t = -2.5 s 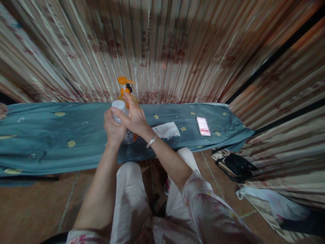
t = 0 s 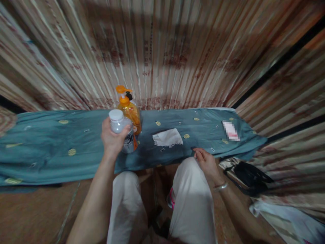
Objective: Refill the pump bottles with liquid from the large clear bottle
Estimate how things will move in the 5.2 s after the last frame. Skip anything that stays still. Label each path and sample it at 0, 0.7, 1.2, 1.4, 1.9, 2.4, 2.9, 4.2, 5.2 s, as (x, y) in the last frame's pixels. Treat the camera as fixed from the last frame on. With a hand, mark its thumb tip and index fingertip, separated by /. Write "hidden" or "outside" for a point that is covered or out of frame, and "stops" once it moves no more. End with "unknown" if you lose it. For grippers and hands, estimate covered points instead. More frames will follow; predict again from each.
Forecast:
white bottle cap: (116, 115) (113, 115) (115, 116) (116, 116) (117, 117) (122, 111) (137, 133) (127, 161) (112, 154)
right hand: (196, 150)/(192, 151) (101, 119)/(119, 114) (113, 117)/(113, 116) (111, 115)/(113, 119) (116, 121)/(116, 119) (118, 118)/(115, 110) (137, 129)/(138, 128) (124, 158)/(127, 154) (136, 147)/(137, 149)

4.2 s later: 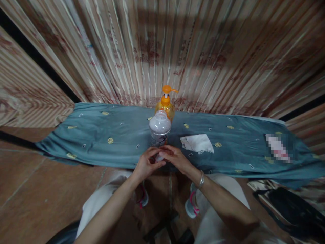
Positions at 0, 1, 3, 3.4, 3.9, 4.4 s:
white bottle cap: (159, 158) (143, 147) (146, 145) stops
left hand: (167, 162)/(164, 155) (149, 146)/(144, 143) unknown
right hand: (158, 154)/(158, 150) (172, 146)/(169, 148) (159, 103)/(166, 99) (159, 101)/(165, 97) (159, 100)/(166, 97) (158, 98)/(165, 97)

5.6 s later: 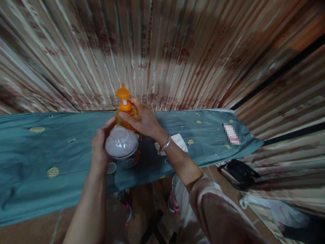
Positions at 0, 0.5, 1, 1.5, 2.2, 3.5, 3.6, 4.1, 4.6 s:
orange pump dispenser: (124, 101) (125, 101) (126, 102) (126, 102) (125, 101) (132, 82) (135, 76) (174, 45) (219, 39)
right hand: (113, 114)/(120, 103) (110, 114)/(121, 104) (117, 115)/(127, 105) (118, 113)/(128, 104) (118, 110)/(125, 105) (123, 97)/(126, 87) (126, 92)/(127, 79) (162, 60)/(165, 47) (211, 54)/(209, 46)

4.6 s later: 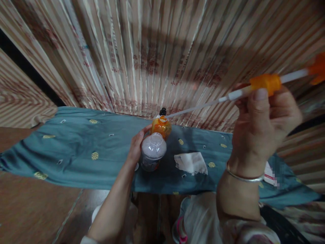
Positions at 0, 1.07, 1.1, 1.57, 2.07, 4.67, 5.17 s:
large clear bottle: (153, 152) (153, 152) (153, 152) (153, 152) (153, 152) (153, 145) (166, 150)
orange bottle: (161, 128) (160, 129) (160, 129) (160, 129) (160, 129) (193, 151) (198, 148)
orange pump dispenser: (265, 83) (202, 139) (202, 139) (206, 145) (209, 144) stops
left hand: (143, 131)/(151, 128) (135, 128)/(145, 126) (136, 128)/(145, 126) (136, 129)/(145, 127) (134, 133)/(142, 127) (158, 163)/(147, 151) (161, 164)/(155, 148)
right hand: (258, 95)/(255, 87) (205, 142)/(198, 137) (205, 142)/(198, 138) (211, 148)/(203, 143) (195, 145)/(196, 134) (181, 165)/(187, 149) (184, 162)/(190, 148)

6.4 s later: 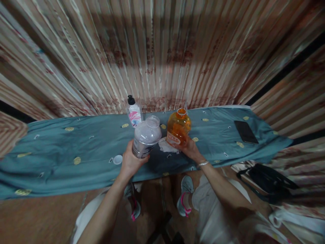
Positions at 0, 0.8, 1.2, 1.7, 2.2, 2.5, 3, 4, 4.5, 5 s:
large clear bottle: (146, 138) (149, 137) (148, 141) (153, 138) (139, 133) (138, 130) (140, 135) (134, 139) (134, 140) (131, 139)
orange bottle: hidden (178, 128) (178, 128) (178, 128) (178, 128) (176, 129) (175, 126) (170, 126) stops
left hand: (148, 155)/(139, 142) (153, 157)/(143, 145) (153, 164)/(143, 150) (134, 148)/(146, 149) (121, 146)/(131, 141) (119, 142)/(130, 138) (119, 144)/(126, 140) (114, 145)/(118, 141) (113, 144)/(116, 144) (109, 145)/(110, 142)

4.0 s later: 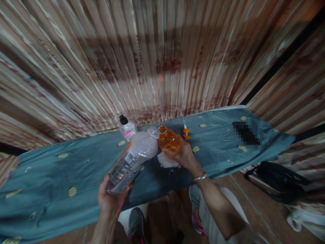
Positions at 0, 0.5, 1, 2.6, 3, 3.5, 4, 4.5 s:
large clear bottle: (132, 161) (131, 163) (129, 163) hidden (119, 162) (122, 160) (125, 158) (127, 156)
left hand: (110, 174)/(115, 167) (108, 175)/(113, 171) (105, 176)/(106, 171) unknown

